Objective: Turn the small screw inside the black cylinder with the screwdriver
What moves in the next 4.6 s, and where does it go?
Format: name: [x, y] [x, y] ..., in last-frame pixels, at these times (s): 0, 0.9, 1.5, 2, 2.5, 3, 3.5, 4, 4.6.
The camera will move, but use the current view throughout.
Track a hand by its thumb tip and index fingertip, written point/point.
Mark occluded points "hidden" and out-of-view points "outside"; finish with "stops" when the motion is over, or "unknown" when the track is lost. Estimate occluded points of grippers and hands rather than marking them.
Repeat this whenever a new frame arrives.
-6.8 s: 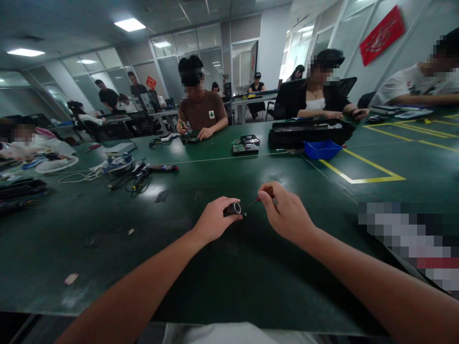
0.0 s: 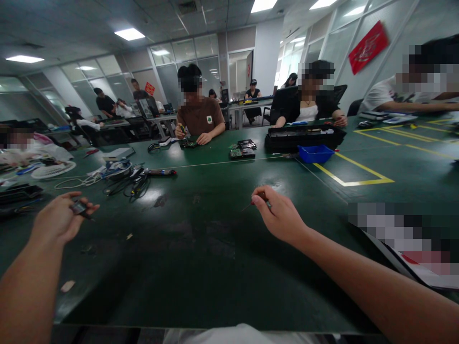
black cylinder with silver rim: [81, 209] [226, 211] [227, 213] [227, 213] [227, 213] [229, 216] [229, 215] [227, 212] [226, 212]
small round metal insert: hidden [229, 210] [231, 212] [231, 212] [231, 211] [235, 215] [234, 214] [239, 217] [239, 214]
left hand: [92, 204]/[91, 191] [234, 218]/[237, 205] [235, 221]/[237, 206] [235, 220]/[237, 206] [235, 218]/[237, 205] [236, 222]/[240, 207] [235, 222]/[239, 207] [235, 219]/[236, 205] [242, 218]/[237, 215]
right hand: [254, 197]/[252, 200] [259, 199]/[256, 197] [251, 204]/[251, 203] [255, 202]/[251, 197] [263, 187]/[258, 194] [253, 202]/[252, 204] [254, 200]/[252, 202] [254, 199]/[254, 201] [257, 197]/[255, 198]

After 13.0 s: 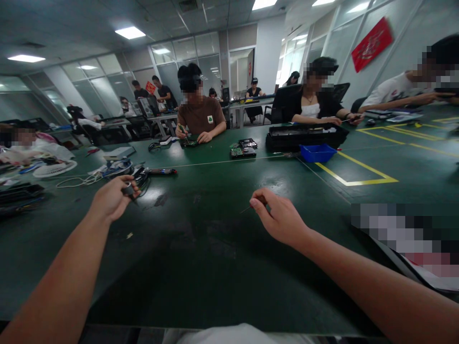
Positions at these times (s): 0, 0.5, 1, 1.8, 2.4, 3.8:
black cylinder with silver rim: [129, 191] [178, 199] [228, 208] [230, 213] [230, 212] [239, 240]
small red-handled screwdriver: [252, 204] [254, 202] [258, 196] [254, 205] [256, 197] [345, 220]
left hand: [131, 190]/[132, 179] [203, 190]/[209, 184] [232, 216]/[234, 197] [237, 220]/[239, 206] [236, 217]/[240, 203] [247, 250]/[250, 239]
right hand: [253, 201]/[252, 203] [254, 199]/[254, 201] [264, 192]/[259, 194] [254, 199]/[252, 203] [260, 187]/[257, 193] [330, 197]/[338, 210]

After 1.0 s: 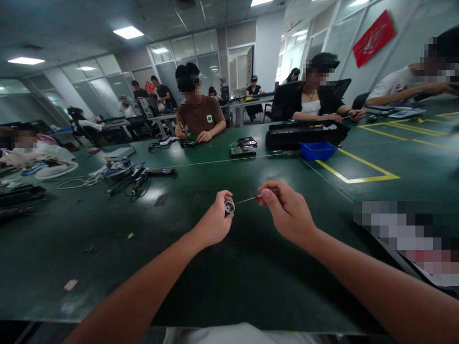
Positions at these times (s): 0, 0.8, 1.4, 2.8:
black cylinder with silver rim: [228, 207] [230, 213] [230, 211] [240, 239]
small red-handled screwdriver: [257, 196] [253, 205] [255, 196] [346, 218]
left hand: [233, 215]/[234, 197] [237, 220]/[239, 205] [236, 217]/[240, 202] [247, 250]/[250, 239]
right hand: [263, 192]/[259, 193] [253, 199]/[252, 202] [260, 187]/[257, 192] [331, 195]/[339, 209]

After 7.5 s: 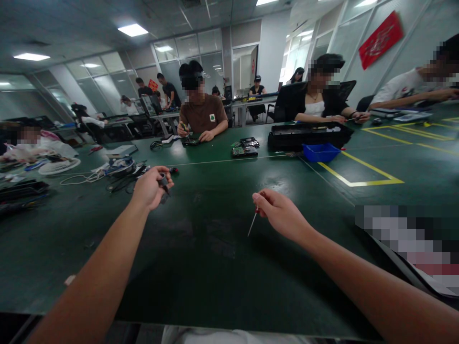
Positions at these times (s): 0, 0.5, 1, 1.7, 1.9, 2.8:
black cylinder with silver rim: [164, 183] [220, 205] [226, 209] stops
small red-handled screwdriver: [256, 211] [257, 198] [253, 204] stops
small round metal insert: hidden [221, 205] [230, 208] stops
left hand: [163, 179]/[166, 170] [223, 213]/[226, 197] [233, 218]/[236, 203] stops
right hand: [254, 194]/[257, 208] [261, 191]/[256, 194] [256, 199]/[252, 200] [258, 200]/[254, 201] stops

